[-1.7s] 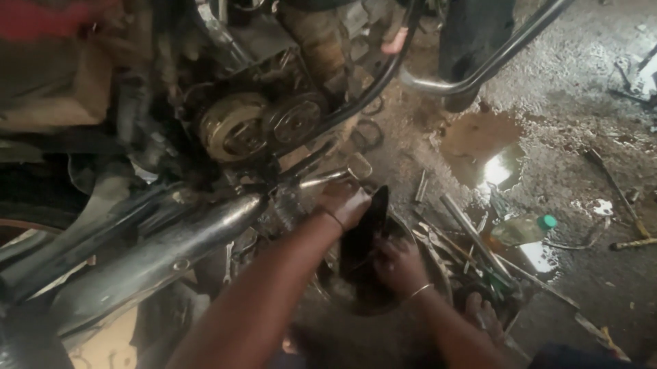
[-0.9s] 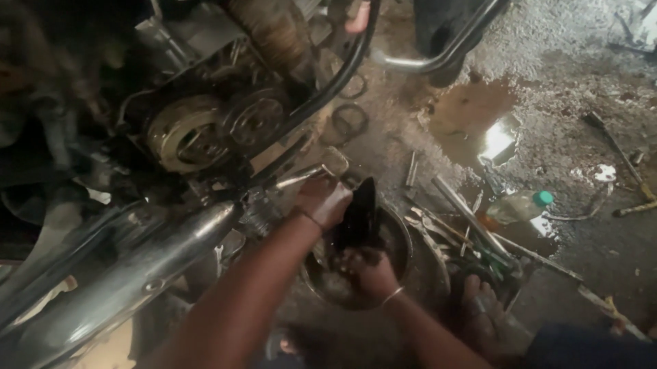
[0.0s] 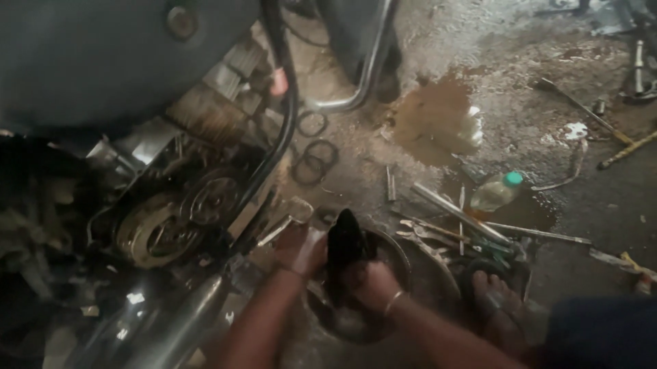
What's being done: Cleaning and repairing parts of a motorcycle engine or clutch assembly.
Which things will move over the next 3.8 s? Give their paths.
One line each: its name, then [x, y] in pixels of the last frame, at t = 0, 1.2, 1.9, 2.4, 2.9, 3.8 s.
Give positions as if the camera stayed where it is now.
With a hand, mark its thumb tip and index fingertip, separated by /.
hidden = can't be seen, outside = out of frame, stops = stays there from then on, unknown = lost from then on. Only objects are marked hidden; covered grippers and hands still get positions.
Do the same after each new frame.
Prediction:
oily metal clutch cover: [346, 252] [340, 255] [337, 272] [338, 255] [341, 258] [340, 267]
small cleaning brush: hidden hidden hidden [351, 256] [347, 282] [340, 290]
left hand: [325, 243]/[323, 242] [319, 242]/[322, 234] [315, 245]/[314, 245] [318, 247]/[311, 240] [319, 252]/[321, 236] [316, 263]/[322, 252]
right hand: [347, 274]/[346, 273] [352, 284]/[345, 266] [356, 258]/[349, 243] [361, 239]/[347, 243] [342, 283]/[344, 285] [343, 289]/[341, 288]

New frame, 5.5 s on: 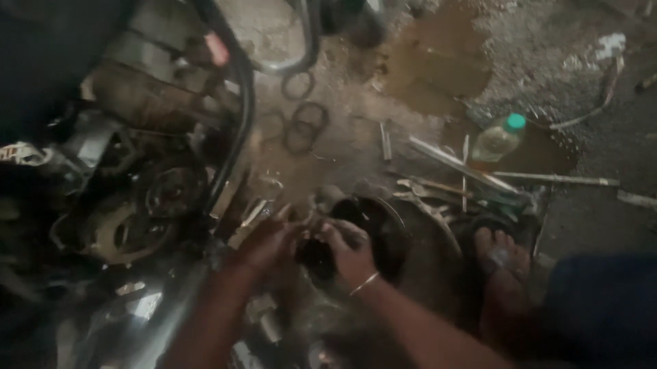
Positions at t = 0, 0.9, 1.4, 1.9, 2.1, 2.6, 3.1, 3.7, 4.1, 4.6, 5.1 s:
oily metal clutch cover: [331, 234] [321, 220] [316, 213] [313, 216] [310, 215] [309, 229] [303, 219] [305, 229] [300, 218] [305, 225] [307, 218]
small cleaning brush: [331, 230] hidden hidden hidden hidden [311, 215] [321, 234] [335, 206] [314, 231] [311, 199] [330, 239]

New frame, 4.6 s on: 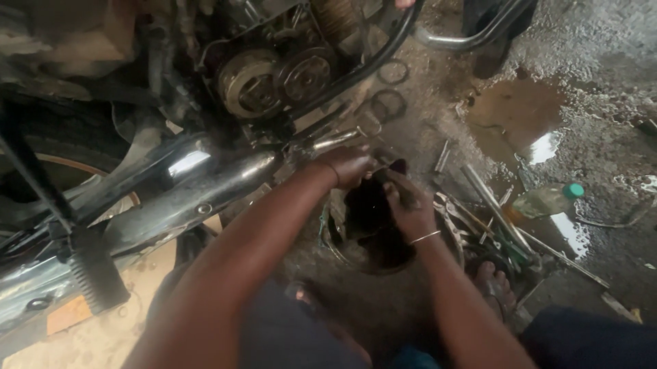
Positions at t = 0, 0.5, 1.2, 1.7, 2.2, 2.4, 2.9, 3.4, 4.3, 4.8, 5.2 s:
oily metal clutch cover: [370, 203] [374, 198] [377, 189] [365, 202] [378, 205] [377, 201] [382, 202] [387, 197] [398, 206] stops
small cleaning brush: [392, 184] [368, 229] [375, 211] [422, 195] [438, 208] [455, 212] [454, 223] [402, 242] [431, 195] [423, 194] [430, 210]
left hand: [357, 177]/[370, 173] [355, 177]/[367, 173] [359, 174]/[373, 169] [383, 170]/[387, 148] [383, 189]/[386, 166] [380, 188]/[376, 171] [405, 181]/[391, 178] [401, 155]/[394, 153] [379, 162]/[381, 171] [378, 169]/[382, 169] [376, 168]/[379, 171]
right hand: [391, 190]/[391, 176] [363, 225]/[364, 223] [373, 211]/[375, 207] [431, 194]/[424, 193] [447, 205]/[441, 207] [454, 206]/[450, 207] [466, 239]/[472, 234] [400, 255]/[401, 235] [435, 200]/[432, 191] [421, 199]/[419, 193] [434, 204]/[431, 201]

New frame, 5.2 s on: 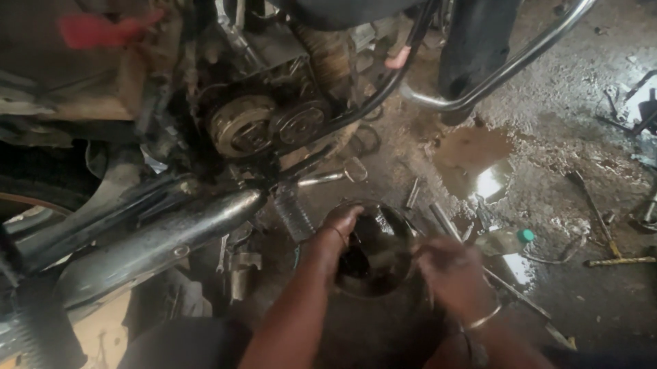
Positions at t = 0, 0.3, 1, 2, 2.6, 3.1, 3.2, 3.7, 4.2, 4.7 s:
oily metal clutch cover: [382, 244] [380, 244] [379, 237] [372, 240] [360, 239] [350, 246] [349, 250] [349, 251] [355, 235] [354, 228]
small cleaning brush: [419, 253] [418, 248] [419, 252] [435, 241] [432, 238] [460, 244] [428, 233] [434, 247] [425, 253] [405, 255]
left hand: [360, 204]/[362, 207] [360, 202]/[362, 207] [348, 201]/[352, 208] [339, 200]/[339, 210] [334, 201]/[334, 210] [323, 211]/[324, 214] [322, 213]/[319, 219] [318, 214]/[327, 219] [308, 207]/[308, 208] [312, 205]/[323, 206]
right hand: [423, 248]/[419, 244] [423, 245]/[420, 245] [428, 242]/[422, 244] [435, 245]/[432, 240] [444, 233]/[441, 227] [452, 238]/[444, 240] [451, 233]/[442, 235] [427, 243]/[426, 243] [424, 247]/[418, 237] [413, 253]/[414, 245]

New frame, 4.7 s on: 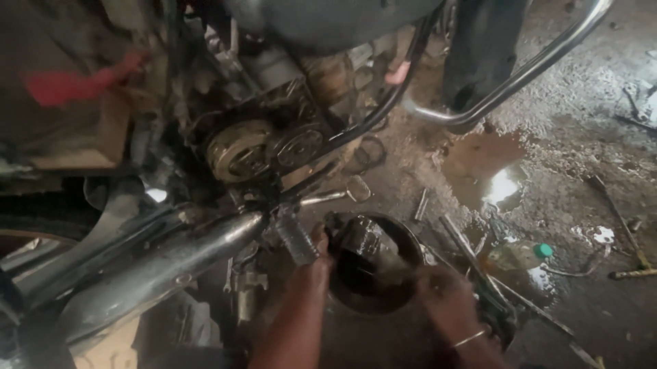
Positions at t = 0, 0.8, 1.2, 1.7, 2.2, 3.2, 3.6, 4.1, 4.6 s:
oily metal clutch cover: [363, 244] [361, 250] [366, 251] [363, 260] [359, 256] [370, 249] [377, 246] [372, 247] [370, 253]
small cleaning brush: [411, 277] [431, 258] [424, 255] [428, 260] [413, 257] [412, 270] [416, 268] [428, 267] [484, 296]
left hand: [320, 223]/[332, 222] [320, 222]/[338, 217] [347, 232]/[354, 228] [328, 239]/[334, 230] [325, 233]/[333, 226] [333, 223]/[335, 222] [364, 238]/[356, 235] [373, 254]/[363, 264] [347, 236]/[348, 235]
right hand: [419, 274]/[420, 266] [428, 264]/[426, 264] [426, 252]/[420, 250] [424, 260]/[421, 260] [425, 259]/[420, 256] [418, 263]/[418, 262] [417, 266]/[412, 266] [436, 258]/[436, 254] [483, 278]/[474, 274]

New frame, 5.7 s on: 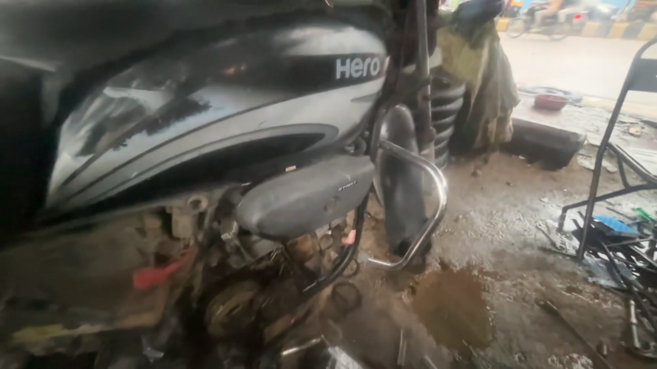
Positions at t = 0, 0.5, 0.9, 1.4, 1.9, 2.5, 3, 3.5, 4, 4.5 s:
small cleaning brush: hidden hidden [371, 362] outside outside outside outside outside [360, 337] [371, 341]

